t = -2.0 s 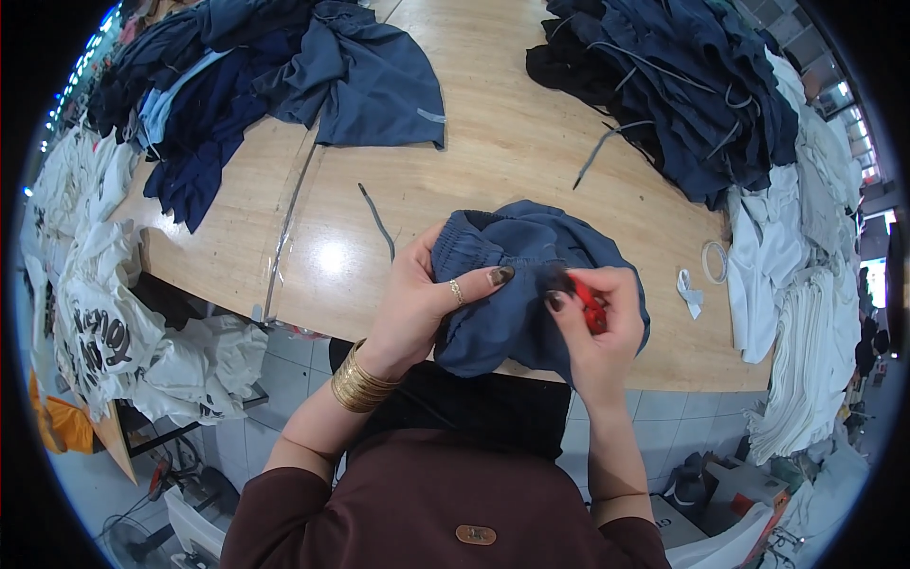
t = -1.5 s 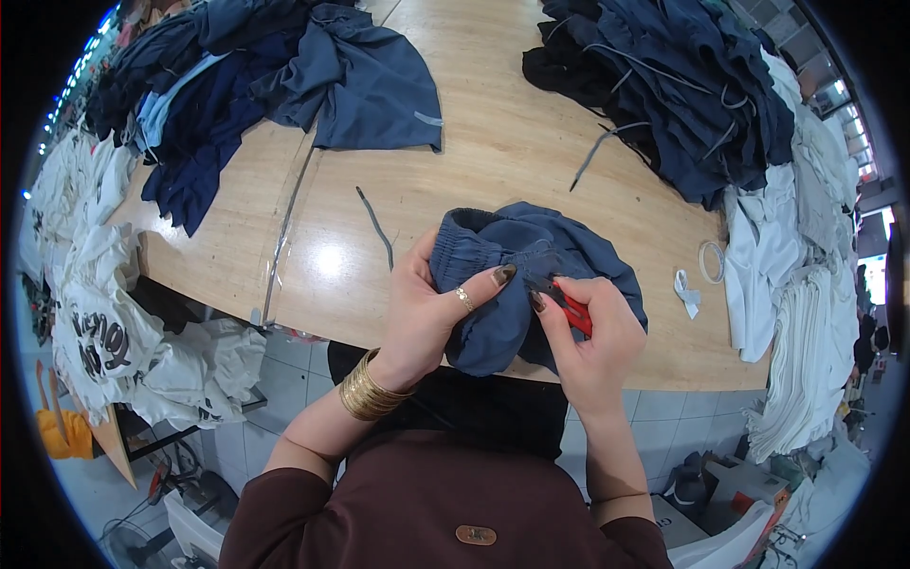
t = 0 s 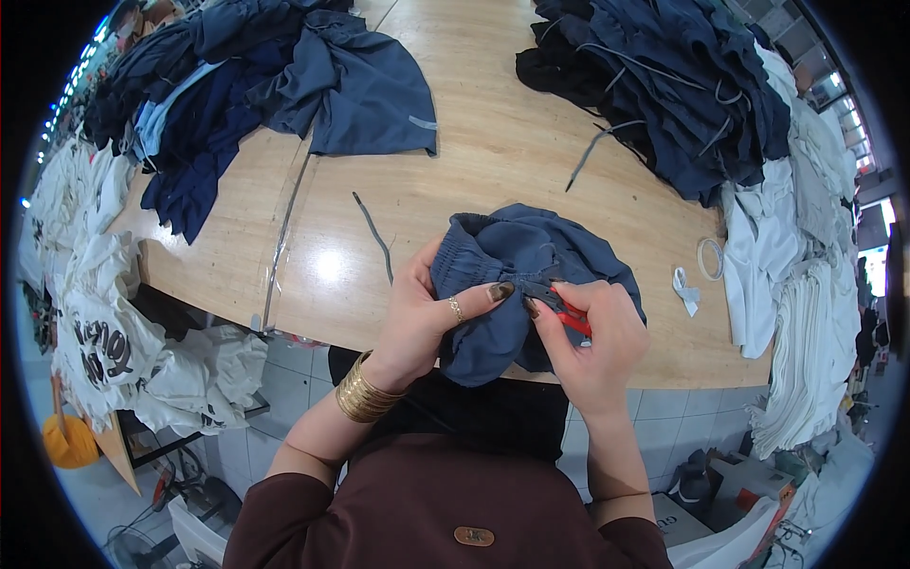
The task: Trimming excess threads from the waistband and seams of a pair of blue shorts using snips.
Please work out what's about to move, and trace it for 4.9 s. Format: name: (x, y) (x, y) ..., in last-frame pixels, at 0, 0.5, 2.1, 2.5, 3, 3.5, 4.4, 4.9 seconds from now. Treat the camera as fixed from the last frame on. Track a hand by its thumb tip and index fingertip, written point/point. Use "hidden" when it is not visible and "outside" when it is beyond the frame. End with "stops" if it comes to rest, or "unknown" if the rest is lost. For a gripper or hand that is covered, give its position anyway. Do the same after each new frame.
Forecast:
slate blue shorts with drawstring: (529, 289) (528, 290) (523, 289) (523, 289) (522, 289) (523, 289) (510, 294) (508, 293)
red thread snips: (570, 317) (568, 314) (563, 311) (575, 311) (567, 314) (571, 318) (603, 291) (611, 275)
left hand: (497, 290)/(488, 242) (494, 288)/(487, 237) (489, 287)/(484, 236) (483, 277)/(479, 233) (490, 279)/(484, 235) (490, 279)/(484, 235) (463, 268)/(471, 236) (425, 245)/(432, 221)
right hand: (537, 303)/(562, 294) (531, 308)/(556, 290) (541, 304)/(558, 295) (544, 304)/(567, 294) (544, 308)/(561, 296) (541, 317)/(563, 306) (562, 302)/(575, 256) (579, 283)/(576, 282)

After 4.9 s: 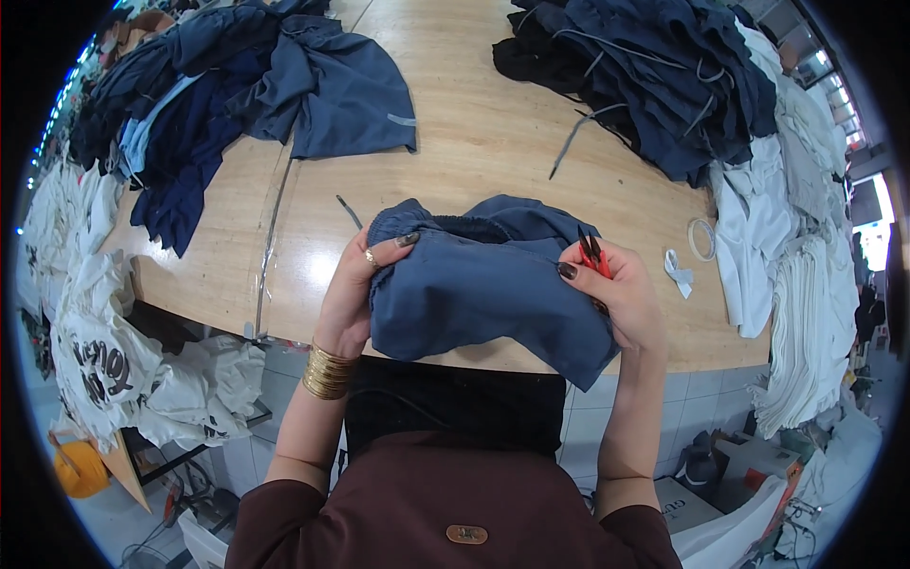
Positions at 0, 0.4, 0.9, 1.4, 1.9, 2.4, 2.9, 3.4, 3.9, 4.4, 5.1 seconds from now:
slate blue shorts with drawstring: (491, 284) (482, 281) (475, 284) (530, 272) (608, 271) (610, 278) (614, 289) (569, 304) (571, 296) (521, 261) (501, 254)
red thread snips: (596, 260) (632, 248) (629, 248) (565, 285) (763, 204) (758, 204) (760, 203) (667, 229) (675, 211) (535, 338) (495, 364)
left hand: (404, 243)/(411, 218) (355, 232)/(366, 214) (349, 236)/(360, 221) (474, 259)/(492, 221) (578, 185)/(605, 161) (561, 183)/(595, 142) (600, 284)/(622, 208) (563, 268)/(583, 197) (560, 263)/(572, 224) (450, 206)/(449, 193) (430, 227)/(408, 201)
right hand: (563, 270)/(560, 269) (596, 253)/(589, 250) (598, 238)/(581, 242) (533, 270)/(539, 250) (726, 208)/(710, 181) (715, 229)/(698, 192) (700, 214)/(692, 188) (615, 276)/(619, 247) (613, 241)/(605, 215) (542, 306)/(528, 285) (494, 340)/(487, 328)

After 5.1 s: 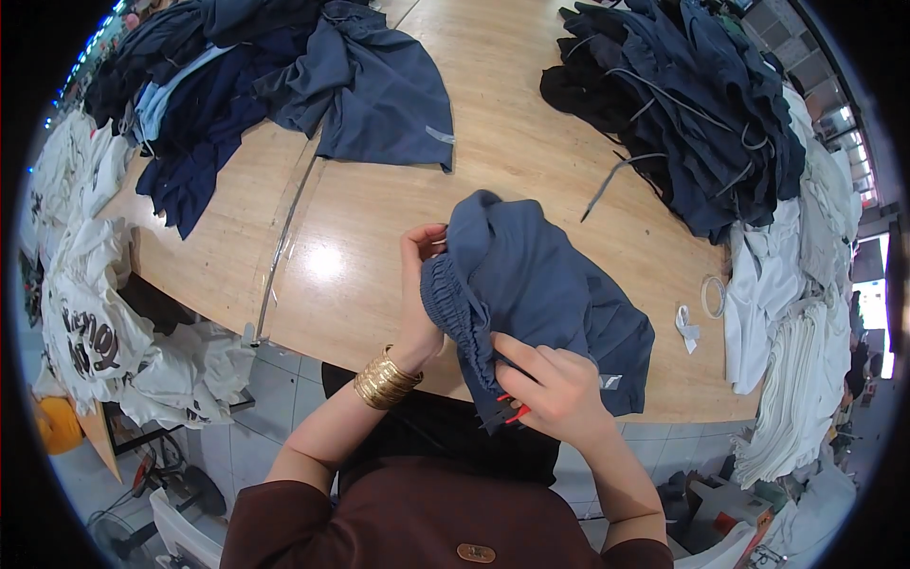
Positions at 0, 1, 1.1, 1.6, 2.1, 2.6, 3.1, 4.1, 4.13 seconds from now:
slate blue shorts with drawstring: (533, 302) (527, 315) (527, 315) (513, 317) (520, 321) (513, 315) (509, 315) (492, 307) (491, 307)
red thread snips: (512, 411) (463, 427) (456, 431) (553, 340) (533, 317) (526, 318) (522, 319) (529, 149) (538, 154)
slate blue shorts with silver logo: (370, 92) (370, 92) (370, 92) (370, 92) (370, 92) (370, 92) (370, 92) (396, 84) (402, 97)
left hand: (462, 260)/(441, 227) (444, 349)/(463, 330) (444, 333)/(462, 319) (425, 308)/(451, 286) (433, 311)/(463, 302) (446, 317)/(443, 283) (448, 319)/(448, 291) (432, 317)/(444, 297) (429, 314)/(442, 297)
right hand: (513, 386)/(510, 375) (485, 410)/(470, 399) (479, 414)/(464, 401) (519, 325)/(520, 314) (498, 309)/(494, 313) (494, 320)/(501, 321) (493, 316)/(492, 311) (520, 155)/(518, 141) (533, 158)/(531, 144)

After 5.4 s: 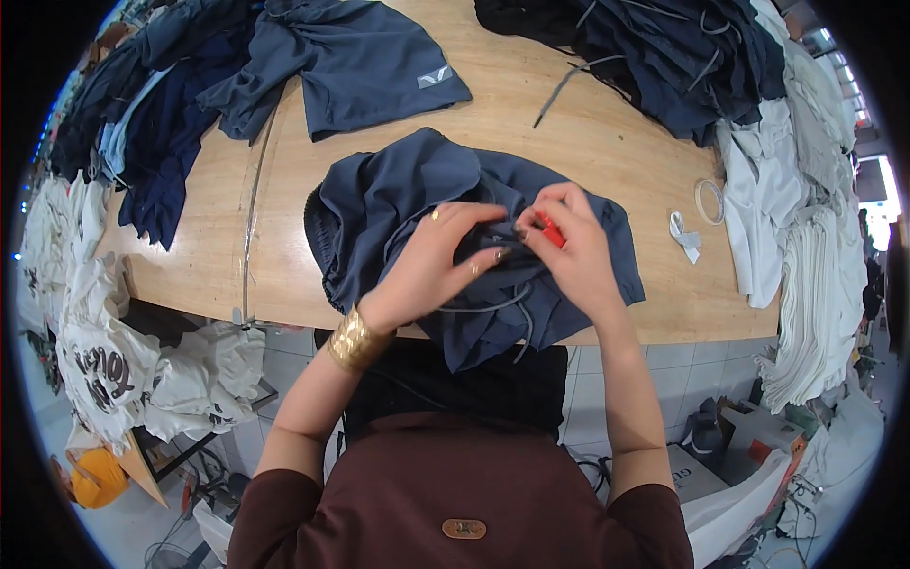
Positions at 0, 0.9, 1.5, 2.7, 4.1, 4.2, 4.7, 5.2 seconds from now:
slate blue shorts with drawstring: (469, 242) (466, 254) (469, 252) (488, 245) (442, 289) (433, 282) (450, 253) (451, 249)
red thread snips: (549, 232) (595, 204) (625, 227) (504, 275) (512, 153) (513, 139) (569, 92) (566, 95)
left hand: (492, 246)/(498, 215) (479, 220)/(478, 207) (357, 265)/(321, 227) (420, 333)/(432, 317) (433, 210)/(446, 173) (396, 199)/(424, 170) (364, 165)/(380, 178) (359, 169)/(380, 175)
right hand: (523, 231)/(531, 217) (552, 205)/(558, 202) (594, 230)/(601, 224) (469, 271)/(489, 268) (479, 232)/(460, 192) (478, 195)/(457, 171) (534, 132)/(507, 137) (532, 130)/(505, 133)

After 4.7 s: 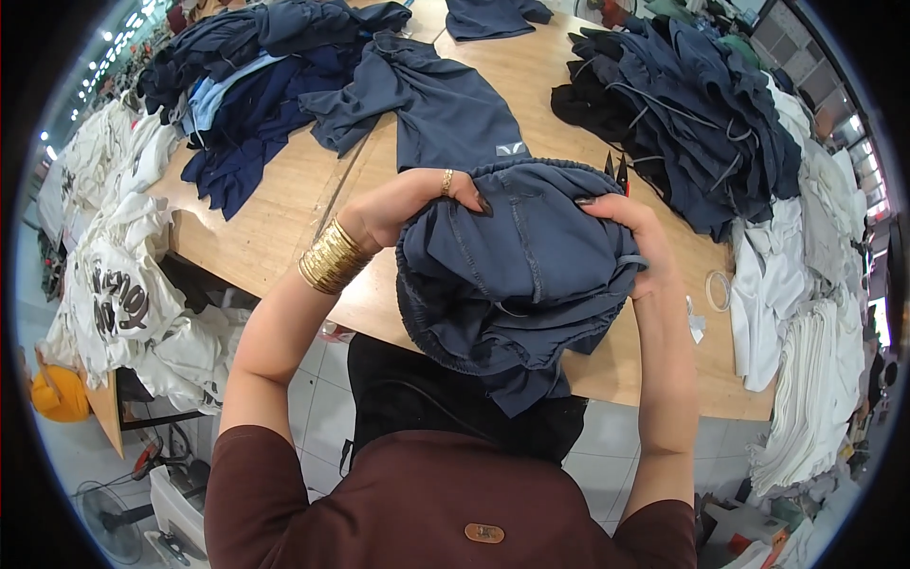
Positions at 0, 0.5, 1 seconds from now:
slate blue shorts with drawstring: (515, 277) (518, 274) (529, 294)
red thread snips: (619, 176) (616, 178) (603, 202)
left hand: (465, 196)/(476, 209) (463, 197)/(478, 206) (516, 251)/(536, 221)
right hand: (591, 201)/(571, 201) (589, 199)/(570, 199) (570, 226)/(557, 215)

